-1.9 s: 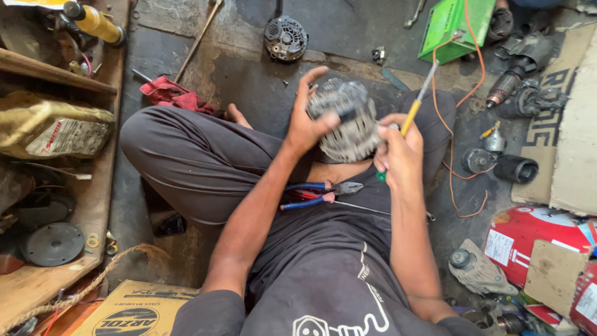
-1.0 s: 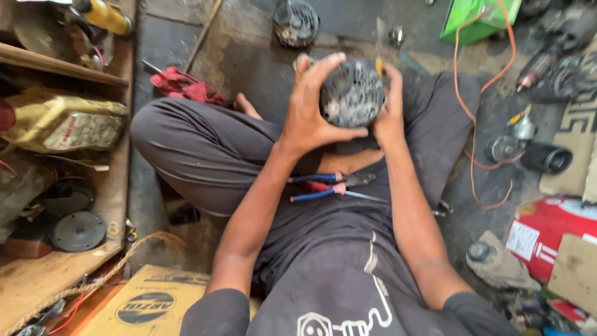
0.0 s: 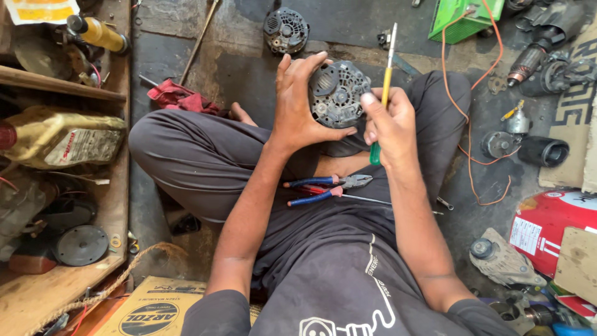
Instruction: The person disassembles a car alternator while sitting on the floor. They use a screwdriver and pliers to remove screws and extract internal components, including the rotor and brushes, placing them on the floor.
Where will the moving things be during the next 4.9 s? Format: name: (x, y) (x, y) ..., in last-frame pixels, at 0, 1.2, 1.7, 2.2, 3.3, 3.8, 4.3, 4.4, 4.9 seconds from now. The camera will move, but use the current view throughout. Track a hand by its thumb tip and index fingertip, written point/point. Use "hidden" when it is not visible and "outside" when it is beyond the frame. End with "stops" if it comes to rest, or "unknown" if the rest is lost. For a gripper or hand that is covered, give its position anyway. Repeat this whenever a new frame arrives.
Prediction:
grey metal alternator body: (336, 101) (322, 104) (324, 101) (332, 105) (337, 102) (339, 104) stops
black perforated alternator cover: (339, 93) (331, 94) (333, 92) (344, 100) (346, 96) (349, 100) (338, 104) (338, 104) (342, 108)
green-handled screwdriver with yellow shaft: (385, 93) (347, 115) (351, 111) (390, 79) (409, 100) (407, 102) (398, 68) (400, 68) (401, 74)
left hand: (353, 129)/(321, 53) (298, 58)/(303, 72) (305, 57)/(301, 74) (295, 52)/(294, 41) (328, 38)/(323, 57) (316, 58)/(315, 67) (307, 126)/(308, 111) (313, 129)/(308, 111) (330, 136)/(308, 109)
right hand: (370, 94)/(372, 95) (324, 143)/(318, 55) (331, 129)/(319, 60) (359, 94)/(366, 49) (385, 95)/(380, 97) (387, 92)/(379, 93) (370, 65)/(369, 64) (372, 62)/(371, 63) (372, 67)/(367, 65)

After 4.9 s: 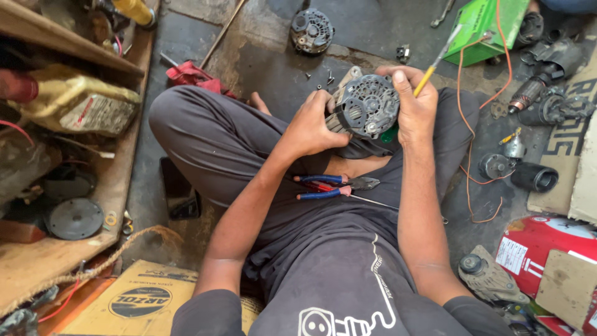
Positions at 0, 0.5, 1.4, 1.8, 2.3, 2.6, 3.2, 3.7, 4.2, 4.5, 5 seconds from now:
grey metal alternator body: (358, 108) (360, 110) (358, 100) (361, 101) (353, 101) (348, 97) (355, 99) stops
black perforated alternator cover: (368, 105) (370, 107) (397, 93) (435, 79) (390, 46) (357, 44) stops
green-handled screwdriver with yellow shaft: (423, 83) (419, 94) (454, 98) (447, 116) (425, 76) (419, 82) (382, 185) (344, 151) (342, 149) (353, 152) (407, 156)
left hand: (347, 135)/(329, 107) (355, 141)/(337, 85) (367, 132)/(375, 57) (350, 123)/(365, 55) (351, 137)/(339, 81) (366, 121)/(323, 89) (382, 190)/(392, 171) (267, 108)/(302, 135) (301, 121)/(333, 148) (344, 132)/(359, 150) (370, 151)/(386, 154)
right hand: (397, 73)/(391, 72) (402, 82)/(389, 79) (440, 90)/(424, 75) (461, 88)/(444, 92) (422, 58)/(412, 60) (410, 85)/(405, 66) (394, 204)/(400, 182) (382, 190)/(387, 165) (370, 185)/(368, 168) (374, 184)/(372, 170) (461, 174)/(459, 153)

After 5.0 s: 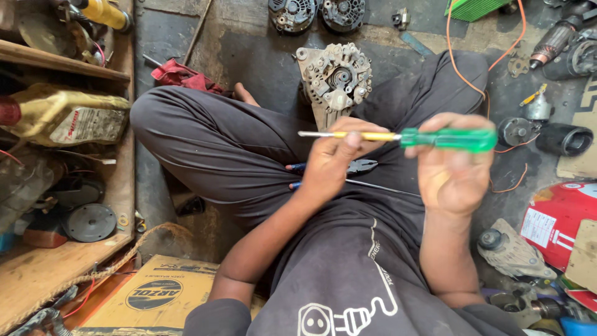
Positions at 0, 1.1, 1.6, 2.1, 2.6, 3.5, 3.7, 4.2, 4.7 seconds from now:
grey metal alternator body: (335, 79) (338, 76) (339, 76) (339, 75) (341, 79) (342, 83) (344, 83) (344, 56) (330, 52)
green-handled screwdriver with yellow shaft: (396, 137) (400, 108) (387, 103) (394, 106) (383, 101) (375, 117) (385, 100) (371, 62) (336, 44)
left hand: (354, 135)/(376, 136) (364, 98)/(320, 55) (364, 101)/(323, 56) (365, 98)/(323, 55) (359, 107)/(323, 54) (357, 110)/(322, 58) (359, 110)/(323, 56) (348, 97)/(322, 29) (340, 92)/(313, 31)
right hand: (457, 153)/(456, 129) (529, 127)/(437, 113) (491, 123)/(414, 109) (513, 129)/(428, 107) (447, 85)/(424, 82) (432, 115)/(411, 126) (473, 71)/(413, 81) (446, 73)/(423, 73) (367, 78)/(378, 72)

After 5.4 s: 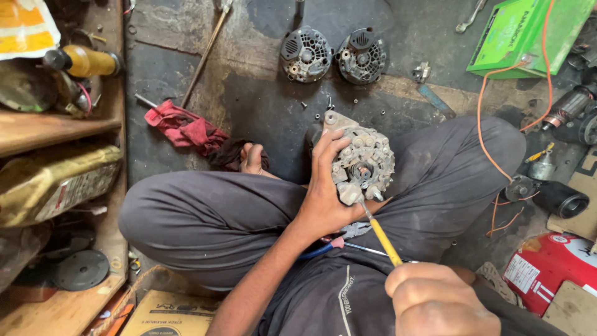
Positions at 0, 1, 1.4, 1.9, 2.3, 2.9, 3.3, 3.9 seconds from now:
grey metal alternator body: (361, 163) (373, 196) (378, 196) (378, 194) (378, 193) (369, 178) (363, 171) (364, 172)
green-handled screwdriver with yellow shaft: (395, 259) outside (440, 320) (441, 307) outside (400, 291) (384, 255) (376, 267)
left hand: (378, 200)/(344, 140) (375, 218)/(356, 170) (381, 222)/(359, 170) (382, 223)/(359, 168) (382, 223)/(360, 169) (383, 218)/(353, 150) (384, 210)/(348, 149) (382, 209)/(348, 149)
right hand: outside/(418, 333) outside outside outside outside outside outside outside

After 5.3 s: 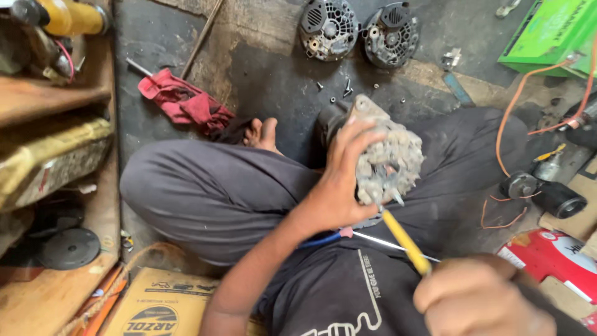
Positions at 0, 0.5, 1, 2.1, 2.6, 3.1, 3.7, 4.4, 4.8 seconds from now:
grey metal alternator body: (382, 159) (396, 190) (398, 226) (399, 210) (400, 207) stops
green-handled screwdriver with yellow shaft: (418, 259) (521, 329) (458, 255) (453, 243) stops
blue-handled pliers: (342, 231) (342, 231) (342, 231) (350, 236) (393, 273) (419, 314) (428, 250) (424, 234) (437, 239)
left hand: (384, 200)/(378, 135) (379, 217)/(394, 164) (370, 250)/(403, 190) (396, 221)/(388, 190) (399, 219)/(380, 191) (389, 220)/(387, 186) stops
right hand: outside/(457, 319) outside/(569, 325) (421, 242)/(418, 231) (347, 266)/(348, 254) (415, 332)/(417, 306) outside (447, 314)/(438, 296) (439, 289)/(433, 280) (448, 301)/(438, 280)

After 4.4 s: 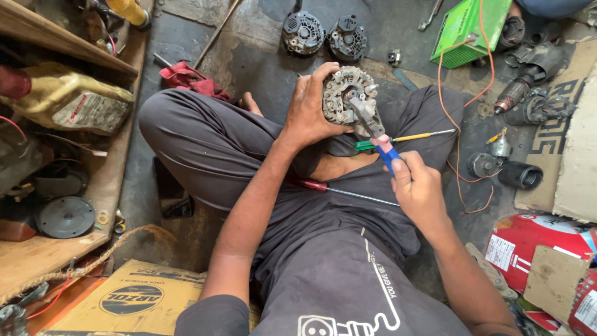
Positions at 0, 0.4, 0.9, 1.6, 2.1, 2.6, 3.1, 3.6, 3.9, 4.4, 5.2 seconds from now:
blue-handled pliers: (383, 146) (393, 143) (385, 145) (393, 147) (392, 147) (386, 148) (387, 148) (397, 155) (405, 152) (388, 151) (386, 148)
right hand: (396, 162)/(393, 166) (403, 162)/(396, 160) (400, 163)/(397, 171) (396, 165)/(401, 168) (403, 164)/(405, 170) (401, 167)/(405, 172) (400, 167)/(407, 175) (405, 170)/(406, 174) (411, 166)/(409, 171) (405, 165)/(406, 173) (401, 164)/(407, 175)

